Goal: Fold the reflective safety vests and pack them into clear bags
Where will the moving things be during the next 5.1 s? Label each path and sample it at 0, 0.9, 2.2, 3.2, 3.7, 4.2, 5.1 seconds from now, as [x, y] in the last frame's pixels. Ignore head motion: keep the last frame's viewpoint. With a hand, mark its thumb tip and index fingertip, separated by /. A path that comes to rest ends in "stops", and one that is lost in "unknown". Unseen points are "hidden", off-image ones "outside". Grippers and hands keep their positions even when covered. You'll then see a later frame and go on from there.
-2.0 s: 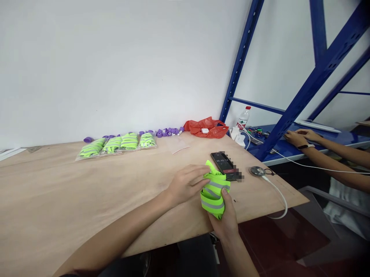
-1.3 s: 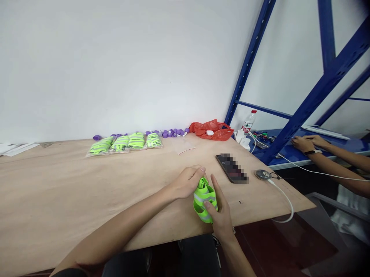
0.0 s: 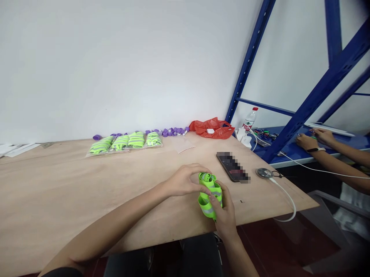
neon green reflective safety vest: [209, 195] [213, 191] [192, 203] [148, 255] outside outside outside
clear plastic zip bag: [184, 145] [185, 145] [168, 179] [167, 206] [137, 238] [132, 221] [127, 257]
left hand: [214, 195]/[214, 176] [187, 152]/[186, 144] [176, 195]/[178, 195] [166, 202]/[160, 207] outside/[147, 209] [94, 240]/[116, 212] outside/[180, 212]
right hand: [210, 193]/[212, 181] [218, 187]/[214, 184] [193, 209]/[191, 192] [155, 275]/[140, 247] outside outside outside

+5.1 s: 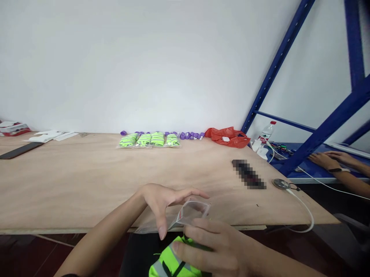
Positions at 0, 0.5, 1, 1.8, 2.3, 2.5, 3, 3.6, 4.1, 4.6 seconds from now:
neon green reflective safety vest: [173, 260] [171, 244] [175, 235] [180, 229] [202, 180] [195, 182] [188, 184] [184, 185] [187, 187] [183, 183]
clear plastic zip bag: [179, 215] [185, 200] [186, 196] [185, 185] [172, 174] [172, 176] [166, 180] [165, 182] stops
left hand: [149, 253]/[211, 197] [165, 231]/[201, 179] [174, 225]/[203, 172] [181, 199]/[198, 165] [182, 191]/[186, 159] [185, 196]/[190, 166] [185, 199]/[190, 169] [184, 197]/[188, 173] [182, 200]/[186, 171] [181, 200]/[186, 167]
right hand: outside/[176, 256] [181, 256]/[168, 255] [183, 248]/[170, 246] [188, 241]/[175, 238] [204, 187]/[199, 173] [198, 189]/[193, 177] [190, 191]/[184, 179] [185, 192]/[183, 181] [194, 194]/[188, 180] [189, 187]/[182, 175]

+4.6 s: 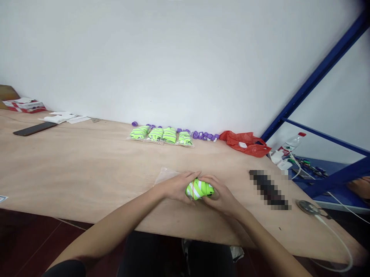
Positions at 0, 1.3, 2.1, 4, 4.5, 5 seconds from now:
neon green reflective safety vest: [199, 189] [192, 179] [189, 176] [185, 199] [178, 201] [178, 198]
clear plastic zip bag: [175, 183] [178, 178] [184, 187] [184, 203] [177, 204] [177, 202]
left hand: [194, 207]/[201, 172] [189, 188]/[194, 178] [186, 161]/[196, 169] unknown
right hand: [205, 195]/[198, 181] [200, 183]/[195, 177] [201, 158]/[197, 154] [200, 175]/[191, 178] [197, 187]/[194, 192] [193, 182]/[187, 173]

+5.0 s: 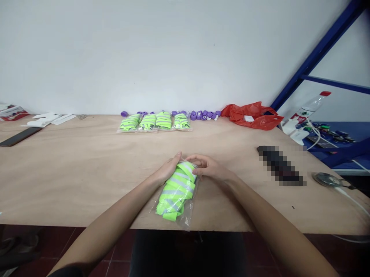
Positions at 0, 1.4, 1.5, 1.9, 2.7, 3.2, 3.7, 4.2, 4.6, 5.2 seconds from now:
neon green reflective safety vest: [176, 191] [175, 187] [177, 186] [182, 187] [187, 185] [187, 182] [188, 177] [188, 178] stops
clear plastic zip bag: [176, 195] [175, 189] [177, 187] [183, 185] [187, 182] [187, 181] [188, 176] [188, 177] [189, 180] [189, 180]
left hand: [182, 151]/[189, 166] [178, 146]/[187, 155] [186, 152]/[189, 157] [189, 158]/[190, 160] [189, 157]/[190, 160] [182, 152]/[181, 156] [176, 149]/[174, 157] [177, 149]/[174, 157] [179, 151]/[174, 158] [181, 151]/[178, 157]
right hand: [191, 172]/[184, 162] [189, 169]/[189, 170] [190, 167]/[190, 168] [193, 160]/[192, 162] [196, 154]/[198, 160] [199, 153]/[201, 159] [201, 151]/[202, 158] [198, 152]/[201, 160] stops

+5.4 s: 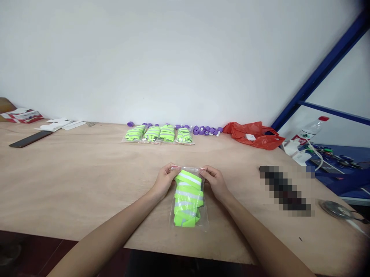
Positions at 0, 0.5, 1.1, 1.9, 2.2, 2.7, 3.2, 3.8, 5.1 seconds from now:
neon green reflective safety vest: [188, 199] [189, 199] [191, 202] [192, 207] [192, 208] [192, 210] [193, 213] stops
clear plastic zip bag: [188, 198] [190, 199] [192, 201] [193, 206] [193, 208] [194, 209] [194, 212] stops
left hand: [183, 167]/[179, 172] [183, 168]/[178, 173] [186, 169]/[183, 174] [188, 173]/[181, 177] [188, 174]/[181, 178] [191, 176]/[192, 177] [193, 178]/[192, 180] stops
right hand: [199, 170]/[202, 177] [200, 170]/[202, 177] [200, 171]/[203, 177] [196, 173]/[197, 179] [194, 173]/[196, 180] [194, 176]/[194, 181] [193, 177]/[194, 183] stops

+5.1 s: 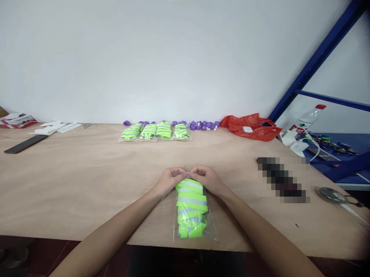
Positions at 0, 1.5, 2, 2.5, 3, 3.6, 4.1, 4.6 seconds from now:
neon green reflective safety vest: [191, 209] [189, 204] [203, 166] [204, 140] [197, 134] stops
clear plastic zip bag: [193, 208] [190, 203] [203, 167] [204, 141] [197, 135] stops
left hand: [190, 174]/[188, 177] [187, 169]/[189, 174] [176, 158]/[181, 160] [180, 162]/[187, 169] [186, 169]/[190, 176] [174, 166]/[174, 158] stops
right hand: [188, 174]/[191, 178] [192, 172]/[189, 180] [207, 144]/[207, 153] [210, 154]/[201, 148] [202, 145]/[197, 137] [203, 146]/[210, 135] [207, 156]/[211, 149] [207, 160]/[209, 152]

